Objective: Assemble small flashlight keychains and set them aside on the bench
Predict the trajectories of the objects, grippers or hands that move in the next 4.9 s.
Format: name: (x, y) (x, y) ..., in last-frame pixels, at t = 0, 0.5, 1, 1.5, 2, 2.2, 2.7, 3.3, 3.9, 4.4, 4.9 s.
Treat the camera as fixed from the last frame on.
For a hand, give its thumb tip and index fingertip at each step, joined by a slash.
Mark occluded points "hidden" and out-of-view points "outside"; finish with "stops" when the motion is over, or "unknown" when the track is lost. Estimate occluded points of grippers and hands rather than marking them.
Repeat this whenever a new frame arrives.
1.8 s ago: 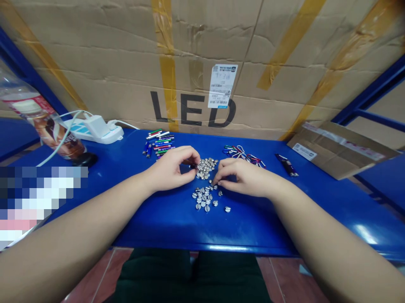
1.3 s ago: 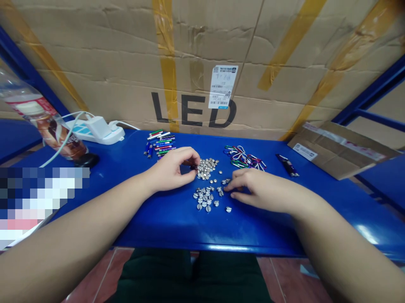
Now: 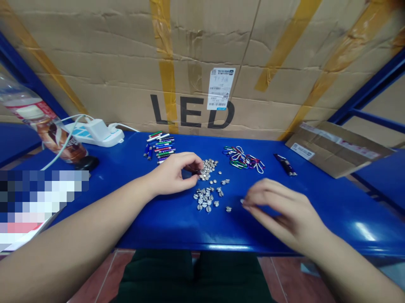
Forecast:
red flashlight body: (195, 171) (193, 172) (195, 172) (193, 168) (194, 169) (193, 169) (197, 171) (193, 170) (202, 170) (203, 170) (204, 166)
silver flashlight end cap: (225, 182) (225, 182) (225, 182) (225, 182) (225, 182) (225, 182) (224, 182) (224, 182) (209, 169) stops
silver button battery: (242, 201) (203, 169) (202, 173) hidden hidden hidden hidden hidden hidden hidden hidden
silver button battery: (220, 173) (220, 173) (220, 173) (220, 173) (220, 173) (218, 168) (203, 170) hidden hidden hidden hidden
left hand: (196, 176)/(201, 172) (196, 176)/(201, 172) (196, 176)/(201, 173) (194, 172)/(198, 167) (195, 172)/(198, 168) (196, 173)/(198, 168) (199, 176)/(201, 171) (197, 176)/(198, 170) (203, 174)/(207, 171) (205, 168)/(204, 176) (204, 166)/(204, 173)
right hand: (248, 205)/(245, 208) (206, 170)/(205, 173) (206, 176)/(204, 177) (221, 163)/(215, 159) (222, 174)/(220, 175) (218, 170)/(219, 171) (206, 174)/(206, 175) (223, 179)/(220, 177) (212, 169)/(211, 170) (208, 170)/(210, 172) (208, 169)/(209, 169)

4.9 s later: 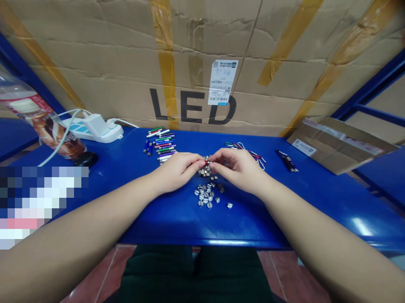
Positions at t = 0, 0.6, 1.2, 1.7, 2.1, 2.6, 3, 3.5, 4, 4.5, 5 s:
red flashlight body: (204, 162) (205, 164) (207, 168) (205, 176) (207, 162) (205, 171) (207, 166) (208, 171) (209, 170) (207, 166) (206, 176)
silver flashlight end cap: (209, 162) (211, 164) (212, 169) (210, 175) (214, 162) (212, 172) (213, 166) (213, 172) (212, 170) (212, 166) (211, 176)
left hand: (205, 162)/(204, 169) (206, 165)/(208, 167) (207, 171)/(211, 174) (213, 172)/(202, 184) (207, 162)/(207, 165) (209, 164)/(200, 179) (207, 164)/(205, 171) (213, 168)/(208, 179) (210, 168)/(209, 178) (209, 167)/(211, 171) (220, 173)/(205, 185)
right hand: (209, 165)/(210, 166) (207, 161)/(218, 171) (210, 171)/(218, 180) (212, 176)/(219, 184) (212, 162)/(220, 175) (212, 173)/(217, 180) (210, 166)/(219, 178) (212, 173)/(215, 182) (211, 169)/(220, 181) (210, 167)/(220, 178) (212, 179)/(215, 187)

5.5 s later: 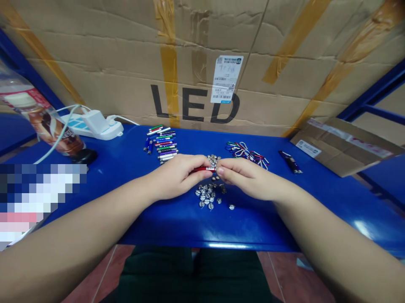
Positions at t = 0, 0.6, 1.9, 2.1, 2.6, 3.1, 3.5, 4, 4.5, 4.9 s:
red flashlight body: (202, 169) (209, 177) (209, 179) (210, 181) (208, 173) (210, 171) (211, 176) (206, 181) (208, 175) (207, 178)
silver flashlight end cap: (215, 169) (213, 175) (215, 180) (215, 180) (215, 174) (216, 171) (215, 176) (212, 180) (213, 174) (213, 178)
left hand: (212, 173)/(209, 177) (221, 180)/(206, 188) (215, 183)/(207, 190) (217, 182)/(206, 191) (214, 178)/(204, 185) (214, 178)/(204, 180) (216, 177)/(207, 187) (221, 181)/(201, 190) (215, 176)/(206, 186) (223, 178)/(205, 187)
right hand: (215, 170)/(225, 182) (215, 179)/(218, 186) (216, 182)/(223, 190) (217, 183)/(223, 189) (214, 174)/(220, 185) (214, 170)/(223, 178) (217, 178)/(223, 186) (216, 183)/(219, 190) (210, 178)/(218, 188) (215, 180)/(219, 188)

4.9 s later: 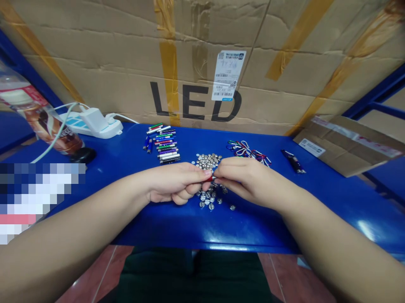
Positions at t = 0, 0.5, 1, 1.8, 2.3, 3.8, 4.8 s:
red flashlight body: (208, 178) (213, 172) (209, 167) (211, 172) (211, 162) (203, 158) (198, 156)
red carabiner clip: hidden hidden hidden hidden (242, 149) (211, 150) (212, 149)
silver flashlight end cap: (213, 178) (216, 171) (214, 166) (214, 171) (211, 162) (205, 156) (203, 153)
left hand: (223, 178)/(205, 187) (215, 173)/(207, 183) (213, 170)/(209, 175) (212, 176)/(205, 183) (209, 164)/(207, 166) (207, 164)/(206, 161) (204, 160)/(203, 159)
right hand: (216, 180)/(220, 189) (212, 171)/(223, 182) (215, 168)/(223, 179) (214, 172)/(229, 186) (242, 147)/(240, 154) (211, 154)/(212, 148) (212, 155)/(216, 153)

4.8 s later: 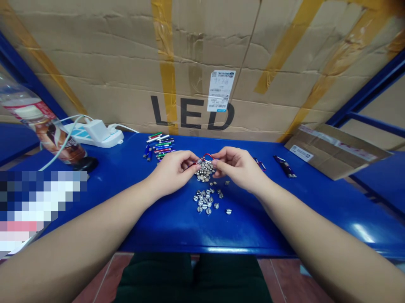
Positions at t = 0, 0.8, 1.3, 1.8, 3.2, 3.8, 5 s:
red flashlight body: (195, 164) (287, 170) (283, 168) stops
black flashlight body: hidden hidden hidden hidden (175, 171) (191, 170) (198, 174)
red carabiner clip: (208, 157) (281, 159) (277, 159) stops
silver button battery: hidden hidden hidden hidden hidden (216, 174) (207, 172)
left hand: (201, 167)/(200, 166) (198, 171)/(200, 170) (196, 170)/(199, 170) (191, 173)/(197, 176) (175, 174)/(179, 171) (195, 173)/(197, 171) (202, 179)/(203, 175)
right hand: (208, 162)/(212, 160) (278, 150)/(278, 151) (274, 152)/(272, 152) (231, 177)/(229, 176) (222, 174)/(216, 171) (221, 178)/(219, 180) (209, 176)/(206, 175)

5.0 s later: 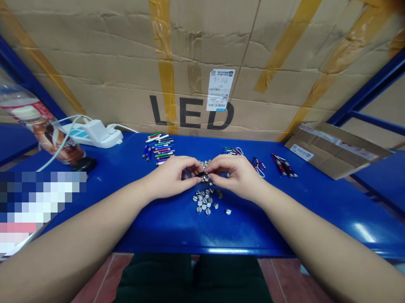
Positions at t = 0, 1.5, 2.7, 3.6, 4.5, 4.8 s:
black flashlight body: (197, 174) (194, 173) (201, 172) (202, 162) (201, 163) (198, 163)
left hand: (201, 179)/(202, 175) (198, 180)/(201, 176) (201, 168)/(211, 172) (199, 165)/(209, 160) (199, 165)/(208, 161) (197, 166)/(203, 165)
right hand: (208, 176)/(205, 175) (216, 171)/(213, 170) (205, 172)/(203, 170) (209, 168)/(213, 160) (207, 170)/(209, 162) (205, 173)/(206, 164)

